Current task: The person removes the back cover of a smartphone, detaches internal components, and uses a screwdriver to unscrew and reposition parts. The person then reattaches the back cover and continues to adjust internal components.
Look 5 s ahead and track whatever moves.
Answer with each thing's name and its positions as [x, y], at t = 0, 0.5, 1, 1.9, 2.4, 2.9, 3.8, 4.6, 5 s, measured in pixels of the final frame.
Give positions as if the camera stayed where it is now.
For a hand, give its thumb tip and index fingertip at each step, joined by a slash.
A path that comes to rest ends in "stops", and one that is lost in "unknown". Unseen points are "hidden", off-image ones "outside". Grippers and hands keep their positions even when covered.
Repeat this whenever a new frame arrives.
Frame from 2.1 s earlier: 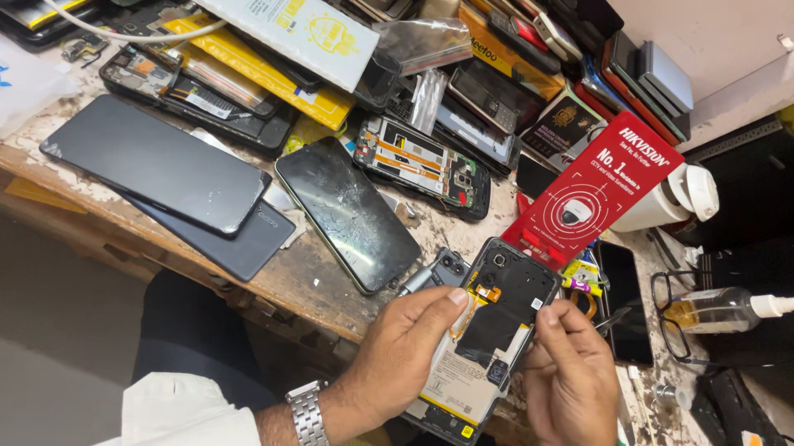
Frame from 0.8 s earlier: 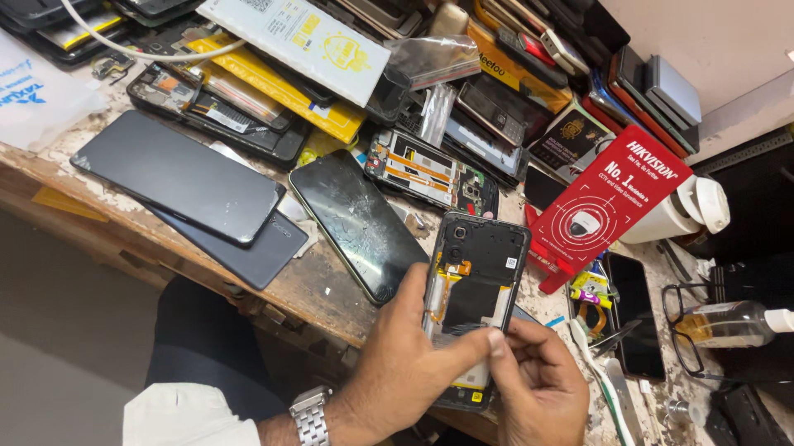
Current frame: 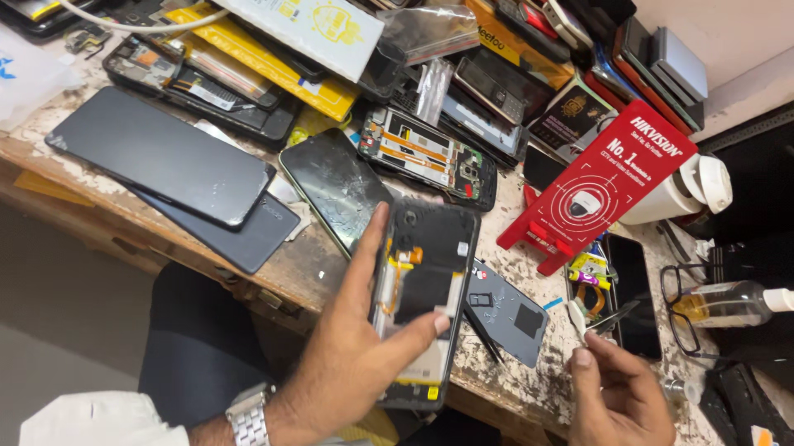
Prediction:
smartphone with exposed battery and no back cover: [419, 304] [427, 310] [358, 295] [361, 289] [459, 294] [463, 296] stops
silver precision screwdriver: hidden hidden [426, 279] [581, 263] [584, 311] [588, 307] [577, 338] [571, 346] [570, 349]
left hand: [439, 321]/[383, 204] [445, 328]/[403, 207] [383, 314]/[325, 192] [384, 306]/[344, 196] [486, 308]/[473, 226] [486, 313]/[482, 241] [487, 310]/[491, 293] [480, 306]/[484, 300] [479, 308]/[483, 304]
right hand: [580, 352]/[593, 342] [539, 398]/[546, 387] [453, 332]/[434, 297] [568, 272]/[605, 236] [568, 315]/[602, 298] [576, 312]/[607, 295] [569, 343]/[621, 338] [558, 348]/[605, 340] [557, 352]/[604, 344]

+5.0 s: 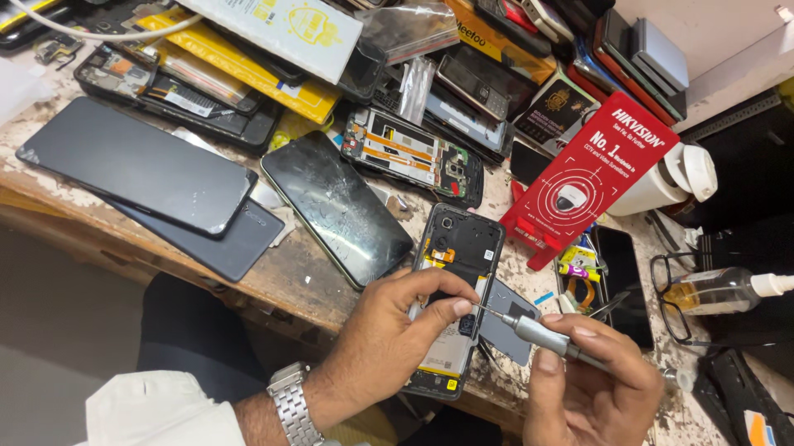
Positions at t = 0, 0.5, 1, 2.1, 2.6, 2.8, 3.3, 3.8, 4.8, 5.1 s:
silver precision screwdriver: [557, 343] [557, 339] [551, 270] [528, 245] [516, 242] [512, 240] [520, 236] [515, 231] [550, 224] [574, 300]
left hand: [466, 305]/[470, 301] [465, 306]/[477, 288] [460, 326]/[480, 281] [458, 330]/[481, 287] [458, 326]/[481, 283] [457, 327]/[479, 285] [460, 331]/[482, 285] [455, 324]/[477, 279] [451, 313]/[471, 269] [451, 303]/[464, 257]
right hand: [545, 346]/[591, 337] [551, 344]/[599, 338] [541, 279]/[586, 259] [523, 264]/[545, 238] [517, 255]/[519, 218] [516, 249]/[518, 212] [512, 242]/[515, 210] [515, 242]/[517, 210] [533, 230]/[549, 202] [560, 297]/[570, 277]

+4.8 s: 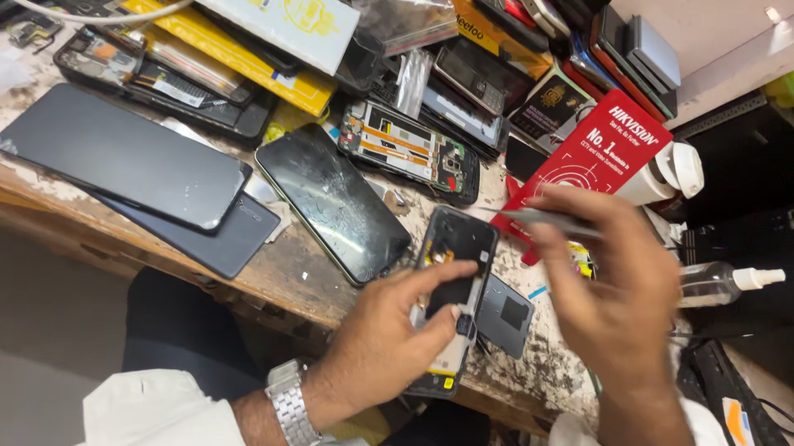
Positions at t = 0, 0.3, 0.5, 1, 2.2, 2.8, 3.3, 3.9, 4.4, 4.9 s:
silver precision screwdriver: [551, 222] [569, 295] [559, 293] [562, 286] [552, 328] [554, 300] [539, 287] [538, 282] [530, 283] [539, 277]
left hand: [451, 310]/[470, 265] [450, 299]/[463, 254] [449, 300]/[464, 260] [459, 294]/[465, 277] [465, 301]/[477, 288] [463, 306]/[477, 277] stops
right hand: [534, 228]/[550, 200] [555, 293]/[564, 272] [542, 289]/[552, 272] [547, 286]/[560, 265] [539, 333]/[560, 308] [539, 306]/[554, 280] [536, 296]/[542, 262] [541, 299]/[539, 263] [536, 284]/[533, 248] [536, 283]/[549, 250]

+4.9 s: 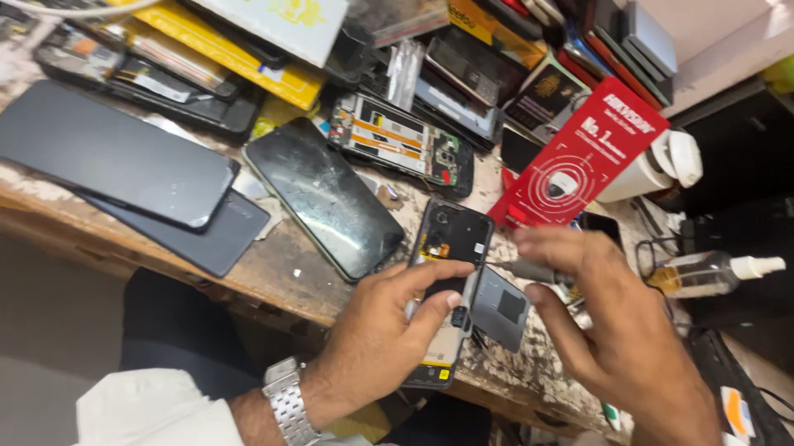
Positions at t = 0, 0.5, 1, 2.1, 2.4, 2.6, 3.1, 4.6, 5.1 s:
smartphone with exposed battery and no back cover: [440, 292] [439, 292] [440, 285] [437, 276] [437, 276] [439, 275] [439, 276] [423, 249] [424, 252]
silver precision screwdriver: [533, 270] [538, 267] [574, 345] [546, 338] [537, 337] [538, 336] [540, 329] [528, 345] [523, 334]
left hand: [455, 300]/[468, 270] [454, 297]/[464, 267] [457, 290]/[467, 263] [459, 293]/[465, 280] [459, 294]/[463, 286] [459, 290]/[465, 284] [457, 291]/[466, 284] [433, 292]/[442, 223] [434, 295]/[445, 224]
right hand: [530, 276]/[543, 242] [515, 278]/[527, 250] [561, 339]/[586, 325] [527, 337]/[568, 326] [518, 334]/[560, 323] [515, 333]/[557, 317] [524, 327]/[561, 312] [515, 349]/[532, 330] [519, 354]/[519, 327]

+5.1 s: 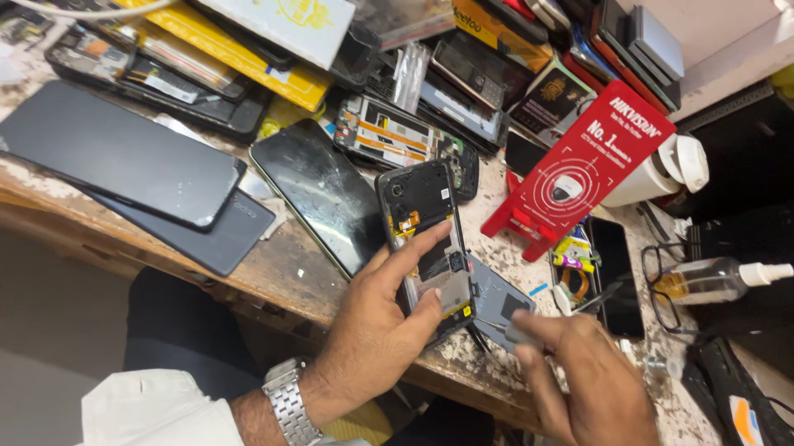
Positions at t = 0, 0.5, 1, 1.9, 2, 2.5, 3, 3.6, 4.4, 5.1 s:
smartphone with exposed battery and no back cover: [427, 253] [423, 248] [422, 249] [424, 250] [424, 250] [425, 252] [428, 259] [433, 264] [424, 237] [418, 220]
silver precision screwdriver: [526, 337] [524, 339] [533, 339] [566, 335] [576, 326] [552, 320] [554, 331] [535, 330] [555, 351] [488, 339]
left hand: [436, 296]/[448, 225] [433, 290]/[443, 220] [438, 294]/[447, 224] [436, 291]/[445, 220] [434, 296]/[445, 225] [437, 298]/[446, 229] [457, 289]/[465, 273] [455, 292]/[460, 286] [431, 274]/[447, 217] [423, 273]/[439, 203]
right hand: [522, 357]/[522, 330] [515, 344]/[523, 313] [526, 340]/[530, 320] [547, 326]/[564, 320] [556, 321]/[575, 312] [530, 313]/[546, 301] [537, 330]/[571, 321] [513, 327]/[547, 315] [529, 347]/[569, 336] [477, 345]/[495, 327]

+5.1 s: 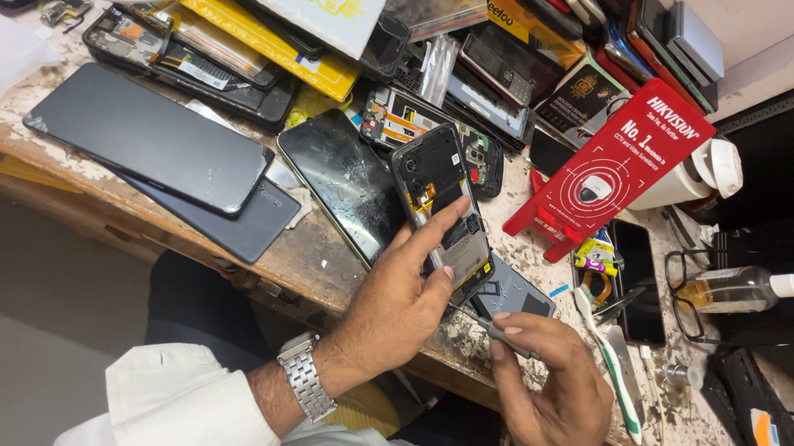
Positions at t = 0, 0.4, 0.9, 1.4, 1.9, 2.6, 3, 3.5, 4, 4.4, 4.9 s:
smartphone with exposed battery and no back cover: [443, 216] [444, 217] [440, 215] [441, 214] [438, 215] [440, 217] [441, 215] [446, 211] [456, 214] [450, 218] [465, 233]
silver precision screwdriver: [509, 338] [500, 333] [501, 332] [498, 323] [500, 334] [503, 323] [509, 325] [652, 330] [504, 342] [502, 344] hidden
left hand: [445, 269]/[465, 199] [445, 271]/[466, 200] [445, 267]/[464, 197] [442, 268]/[460, 197] [444, 267]/[462, 194] [442, 268]/[458, 195] [444, 268]/[460, 197] [460, 266]/[467, 187] [470, 278]/[475, 190] [458, 273]/[462, 190] [476, 265]/[477, 191]
right hand: [496, 344]/[517, 327] [488, 349]/[499, 323] [499, 341]/[500, 314] [498, 334]/[500, 305] [498, 337]/[497, 317] [493, 340]/[502, 309] [491, 334]/[501, 308] [614, 320]/[641, 295] [498, 316]/[474, 320] [491, 317]/[467, 320] [517, 315]/[525, 292]

